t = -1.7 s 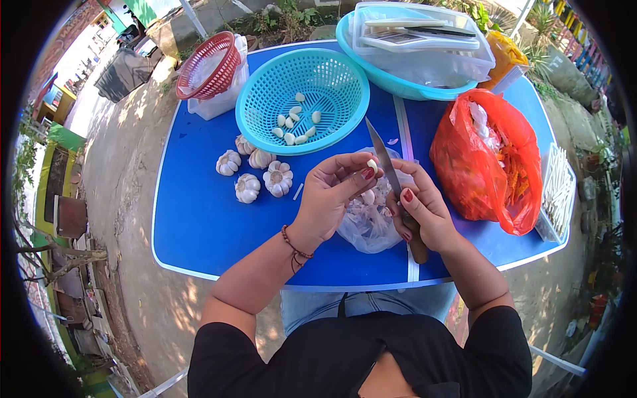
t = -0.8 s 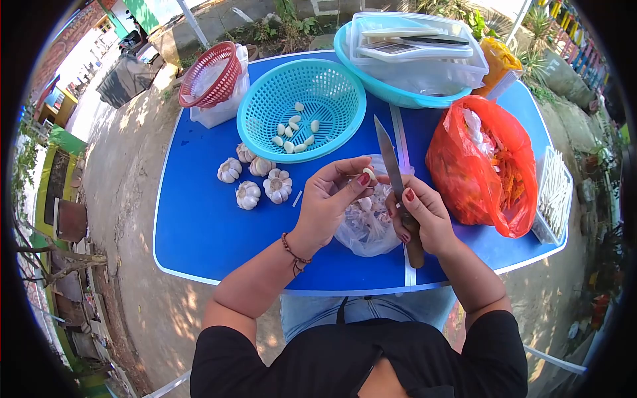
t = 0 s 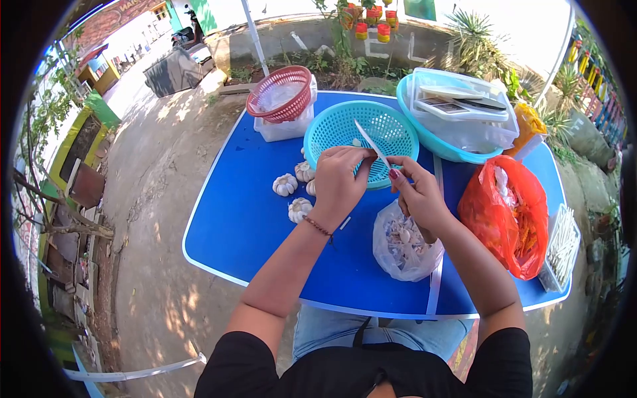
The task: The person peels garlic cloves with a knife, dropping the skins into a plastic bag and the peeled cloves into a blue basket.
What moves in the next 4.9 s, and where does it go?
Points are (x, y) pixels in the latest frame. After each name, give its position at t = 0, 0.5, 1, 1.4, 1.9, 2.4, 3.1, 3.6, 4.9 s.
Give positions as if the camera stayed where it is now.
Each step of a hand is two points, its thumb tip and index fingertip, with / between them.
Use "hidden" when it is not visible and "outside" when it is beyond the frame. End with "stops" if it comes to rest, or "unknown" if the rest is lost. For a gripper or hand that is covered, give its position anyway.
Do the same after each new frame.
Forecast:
kitchen knife with wooden handle: (392, 171) (411, 187) (441, 212) (432, 223) (437, 228) (441, 232) (416, 253) (441, 236) (435, 231)
small garlic clove: (382, 191) (367, 176) stops
plump garlic clove: (405, 236) (405, 236) (405, 236) (408, 235) (413, 235) (421, 226) (411, 239) (409, 234) (413, 225)
left hand: (369, 161)/(371, 155) (398, 192)/(398, 186) (408, 225)/(418, 220) (401, 237)/(412, 233) (415, 241)/(418, 223) (419, 235)/(422, 222) (420, 251)/(411, 243) (405, 221)/(407, 241) (409, 212)/(420, 226)
right hand: (391, 173)/(386, 165) (413, 190)/(405, 182) (444, 218)/(435, 209) (435, 228)/(430, 215) (423, 250)/(432, 221) (427, 242)/(434, 230) (423, 262)/(425, 241) (426, 249)/(429, 236) (442, 236)/(425, 223)

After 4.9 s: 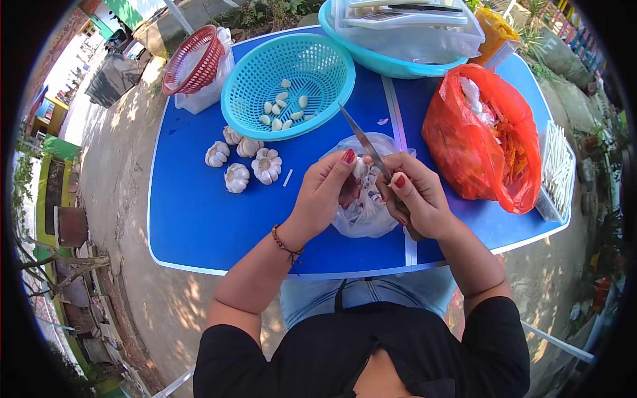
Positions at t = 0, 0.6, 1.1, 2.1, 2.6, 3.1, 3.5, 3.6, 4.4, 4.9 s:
kitchen knife with wooden handle: (385, 172) (384, 169) (372, 175) (407, 146) (378, 184) (385, 181) (377, 188) (372, 184) (411, 150) (377, 190)
plump garlic clove: (358, 167) (356, 154) (361, 156) (364, 163) (360, 160) (357, 164) (357, 166) (360, 164) (355, 164) (351, 166)
left hand: (346, 154)/(368, 167) (351, 161)/(354, 137) (355, 170)/(355, 147) (360, 173)/(363, 149) (357, 174)/(359, 148) (360, 173)/(362, 154) (360, 178)/(364, 160) (360, 177)/(364, 160) (346, 167)/(359, 148) (351, 178)/(348, 160)
right hand: (395, 178)/(371, 163) (393, 178)/(376, 152) (380, 186)/(373, 152) (417, 146)/(396, 132) (383, 192)/(377, 153) (389, 187)/(377, 159) (386, 197)/(372, 168) (384, 194)/(373, 168) (426, 148)/(396, 138) (386, 199)/(368, 167)

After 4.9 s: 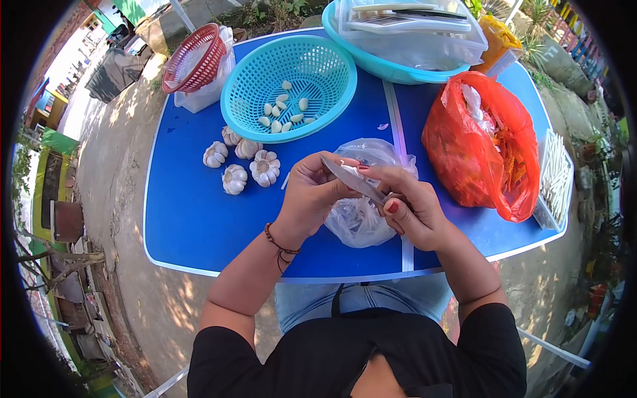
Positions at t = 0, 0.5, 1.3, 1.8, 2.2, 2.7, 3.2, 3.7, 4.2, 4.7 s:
kitchen knife with wooden handle: (376, 196) (375, 187) (388, 156) (374, 167) (375, 185) (368, 184) (376, 173) (392, 154) (379, 180) (389, 168)
plump garlic clove: (351, 171) (353, 169) (359, 179) (343, 151) (358, 161) stops
clear plastic bag of garlic skins: (363, 195) (363, 195) (363, 195) (354, 181) stops
left hand: (351, 184)/(348, 165) (352, 181)/(351, 163) (362, 184)/(366, 163) (347, 161)/(346, 139) (350, 170)/(355, 148) (345, 169)/(352, 149) (347, 168)/(355, 150) (346, 168)/(354, 146) (348, 170)/(354, 154) (341, 165)/(351, 150)
right hand: (386, 205)/(368, 174) (387, 195)/(367, 176) (403, 166)/(383, 151) (386, 175)/(382, 159) (378, 198)/(375, 161) (376, 201)/(374, 161) (384, 187)/(375, 159) (400, 166)/(388, 148) (387, 190)/(375, 157) (398, 177)/(383, 160)

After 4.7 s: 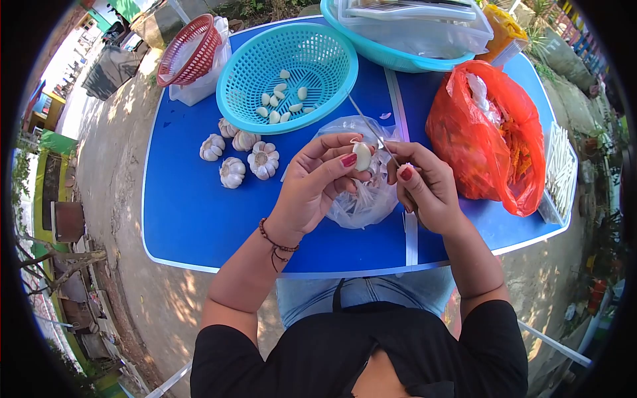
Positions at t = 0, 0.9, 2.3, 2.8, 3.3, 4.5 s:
kitchen knife with wooden handle: (393, 159) (398, 154) (392, 170) (403, 160) (379, 183) (406, 157)
plump garlic clove: (361, 155) (362, 158) (360, 166) (356, 161) (359, 158) (352, 167)
left hand: (343, 157)/(354, 140) (352, 165)/(356, 141) (347, 170)/(356, 154) (347, 164)/(354, 147) (345, 168)/(349, 145) (351, 165)/(355, 149)
right hand: (403, 169)/(387, 151) (404, 166)/(390, 144) (403, 178)/(377, 159) (417, 164)/(387, 145) (389, 193)/(382, 155) (421, 159)/(392, 139)

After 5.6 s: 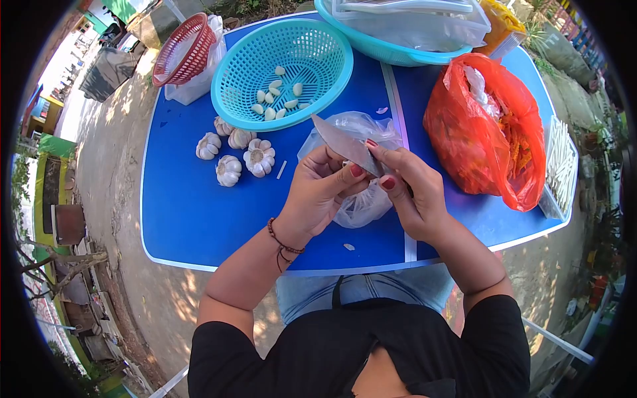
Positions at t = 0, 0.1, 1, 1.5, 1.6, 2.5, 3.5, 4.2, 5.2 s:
kitchen knife with wooden handle: (370, 165) (383, 168) (374, 163) (371, 163) (369, 161) (376, 159) (388, 164) (396, 148) (380, 164)
plump garlic clove: (356, 166) (361, 165) (348, 150) (343, 149) (342, 148) (346, 145) (359, 156) (365, 158) (351, 145)
left hand: (354, 168)/(355, 151) (353, 169)/(354, 151) (341, 152)/(344, 133) (341, 154)/(338, 138) (343, 153)/(340, 134) (343, 151)/(342, 137) (348, 162)/(355, 140) (359, 165)/(364, 143) (351, 156)/(343, 138)
right hand: (380, 180)/(373, 145) (385, 179)/(374, 148) (390, 172)/(364, 144) (382, 176)/(364, 143) (383, 174)/(364, 143) (391, 166)/(366, 143) (408, 158)/(381, 161) (410, 139)/(391, 140) (392, 162)/(367, 141)

